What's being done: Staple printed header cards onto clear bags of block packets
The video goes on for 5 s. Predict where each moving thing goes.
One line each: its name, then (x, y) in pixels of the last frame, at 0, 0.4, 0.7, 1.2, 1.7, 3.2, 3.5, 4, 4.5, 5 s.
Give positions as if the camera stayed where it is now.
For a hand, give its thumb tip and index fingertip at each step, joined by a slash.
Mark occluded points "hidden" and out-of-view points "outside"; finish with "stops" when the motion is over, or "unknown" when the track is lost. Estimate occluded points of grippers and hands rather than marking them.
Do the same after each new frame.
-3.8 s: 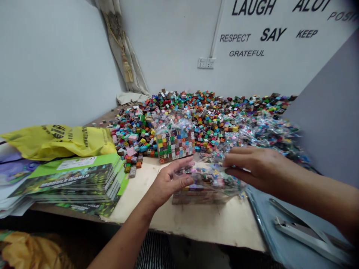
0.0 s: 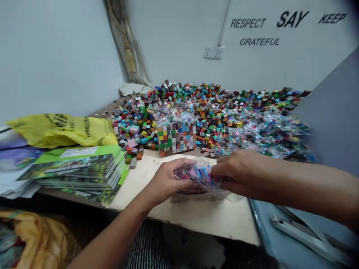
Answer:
clear bag of blocks and packets: (199, 182) (206, 190) (207, 191) (208, 193) (211, 195) (213, 211) (214, 211) (214, 207) (211, 212) (214, 208)
left hand: (201, 184)/(200, 163) (202, 196)/(200, 161) (209, 198)/(205, 168) (210, 183)/(215, 174) (207, 175)/(211, 174) (207, 178)/(213, 166) (202, 175)/(208, 164) (198, 171)/(202, 166) (198, 183)/(204, 168) (199, 201)/(198, 177)
right hand: (226, 180)/(221, 184) (207, 176)/(201, 171) (223, 172)/(217, 173) (229, 175)/(222, 177) (241, 187)/(235, 177) (199, 203)/(188, 202) (206, 205)/(190, 199) (234, 190)/(226, 187) (221, 215)/(196, 192) (224, 201)/(205, 193)

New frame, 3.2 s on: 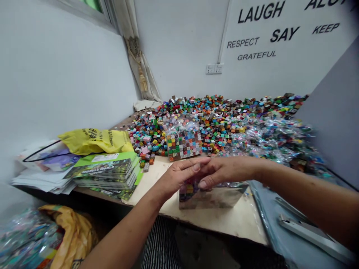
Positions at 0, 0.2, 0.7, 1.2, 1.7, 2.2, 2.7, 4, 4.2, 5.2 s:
left hand: (204, 168)/(210, 161) (201, 166)/(206, 160) (198, 164)/(202, 162) (198, 173)/(203, 163) (201, 190)/(201, 173) (201, 183)/(205, 181) (200, 181)/(203, 181) (188, 172)/(178, 171) (174, 168)/(175, 158) (198, 189)/(210, 174)
right hand: (200, 189)/(192, 191) (204, 188)/(194, 188) (228, 179)/(223, 179) (218, 199)/(199, 183) (217, 184)/(205, 182) (220, 188)/(231, 192) (225, 189)/(214, 163) (217, 171)/(211, 171) (218, 169)/(210, 170) (220, 171)/(211, 170)

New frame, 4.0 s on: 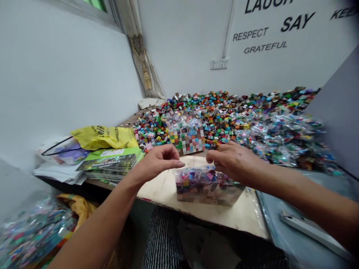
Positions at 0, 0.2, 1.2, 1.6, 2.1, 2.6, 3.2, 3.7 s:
left hand: (187, 164)/(178, 163) (173, 160)/(175, 152) (195, 178)/(207, 165) (193, 170)/(205, 163) (175, 168)/(172, 167) (178, 171)/(182, 163) (199, 178)/(193, 172) (206, 170)/(206, 172)
right hand: (216, 165)/(211, 164) (218, 162)/(210, 164) (220, 165)/(211, 164) (222, 163)/(211, 162) (223, 165)/(212, 163) (219, 164)/(213, 166) (221, 163)/(220, 168) (221, 170)/(221, 171)

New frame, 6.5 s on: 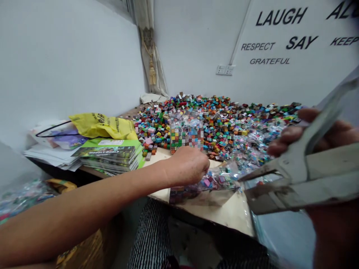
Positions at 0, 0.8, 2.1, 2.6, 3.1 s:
clear bag of blocks and packets: (204, 188) (194, 189) (197, 190) (197, 181) (200, 178)
grey plier stapler: (306, 176) (269, 167) (214, 143) hidden hidden
left hand: (200, 171)/(200, 175) (202, 171)/(201, 176) (197, 167)/(194, 171) (195, 162)/(195, 166) (192, 159)/(193, 164)
right hand: (306, 148)/(285, 121) (247, 170)/(266, 116) (197, 138)/(206, 139) unknown

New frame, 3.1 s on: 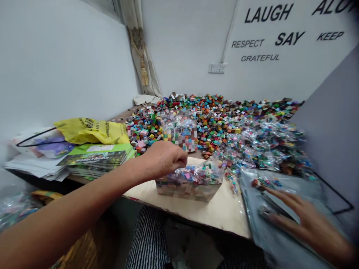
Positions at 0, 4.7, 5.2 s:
clear bag of blocks and packets: (190, 182) (181, 194) (181, 194)
green printed header card: (95, 155) (171, 116) (197, 114)
green printed header card: hidden (102, 138) (130, 126)
left hand: (181, 162)/(182, 167) (132, 116)/(124, 122) (131, 106)/(130, 112)

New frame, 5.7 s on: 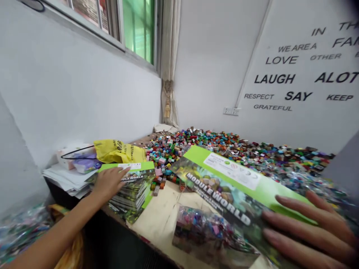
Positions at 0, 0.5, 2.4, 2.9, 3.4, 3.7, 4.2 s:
clear bag of blocks and packets: (212, 238) (212, 238) (212, 238) (212, 238) (212, 238) (225, 243) (226, 238)
green printed header card: (236, 193) (245, 200) (236, 226) (228, 222) (223, 215) (230, 216) (229, 207)
left hand: (126, 183)/(132, 172) (190, 199)/(193, 188) (175, 197)/(193, 191) (185, 210)/(185, 191) (212, 221)/(213, 206) (215, 212)/(214, 214) (213, 209)/(214, 211)
right hand: (305, 248)/(281, 228) (296, 218)/(282, 205) unknown

